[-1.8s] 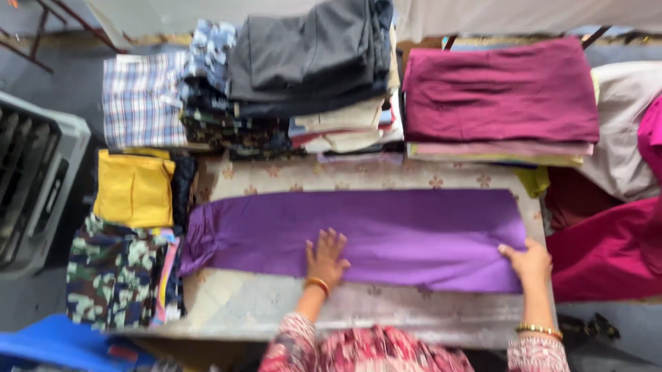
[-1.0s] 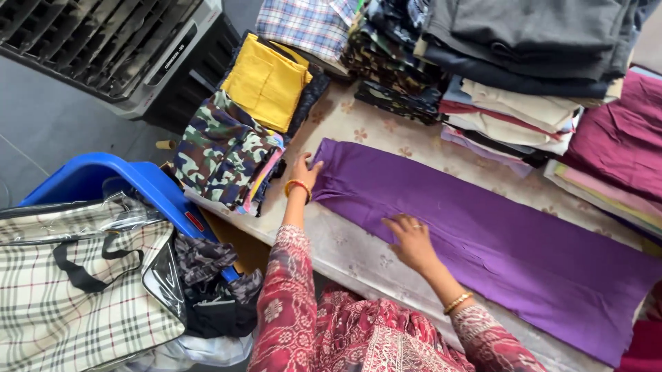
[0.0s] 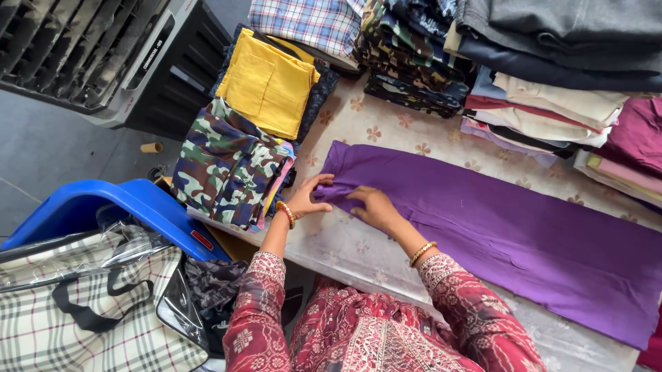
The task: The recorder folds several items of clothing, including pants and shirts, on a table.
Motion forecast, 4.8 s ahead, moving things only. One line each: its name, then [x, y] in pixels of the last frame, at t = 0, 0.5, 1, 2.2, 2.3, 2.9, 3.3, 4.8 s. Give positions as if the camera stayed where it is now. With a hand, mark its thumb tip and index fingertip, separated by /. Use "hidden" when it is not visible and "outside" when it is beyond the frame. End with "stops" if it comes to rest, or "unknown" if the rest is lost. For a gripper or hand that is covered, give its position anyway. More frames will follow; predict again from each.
purple pants: [486, 231] [490, 231] [478, 232] [539, 276] [544, 275] [532, 266] [539, 275] [532, 260]
left hand: [330, 206]/[332, 179] [336, 186]/[313, 168] [326, 185]/[313, 179] [442, 287]/[450, 268] [449, 277]/[451, 254] [406, 253]/[400, 246] [420, 256]/[428, 255] [463, 272]/[461, 245]
right hand: [353, 216]/[348, 201] [368, 221]/[368, 198] [494, 242]/[516, 226] [439, 234]/[445, 220] [437, 228]/[441, 210] [431, 234]/[435, 224] [423, 241]/[434, 228] [470, 240]/[457, 236]

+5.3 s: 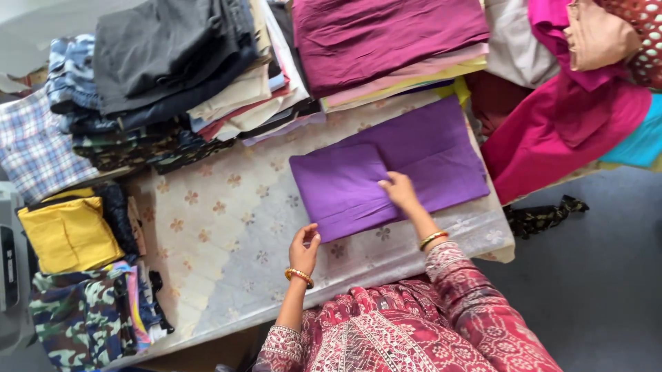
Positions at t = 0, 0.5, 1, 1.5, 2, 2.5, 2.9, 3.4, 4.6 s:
purple pants: [388, 168] [386, 166] [369, 178] [324, 204] [330, 199] [333, 194] [331, 195] [326, 196] [318, 212]
left hand: [318, 235]/[316, 226] [336, 215]/[327, 203] [318, 207]/[305, 196] [296, 229]/[284, 210] [370, 163]/[360, 159] [365, 168]/[367, 145] [363, 164]/[372, 156] [359, 165]/[366, 154] [358, 205]/[350, 179]
right hand: [379, 182]/[383, 175] [448, 156]/[456, 146] [425, 170]/[430, 159] [383, 229]/[387, 204] [393, 226]/[394, 206] [396, 225]/[396, 205] [397, 227]/[395, 215] [400, 226]/[394, 216] [371, 214]/[375, 191]

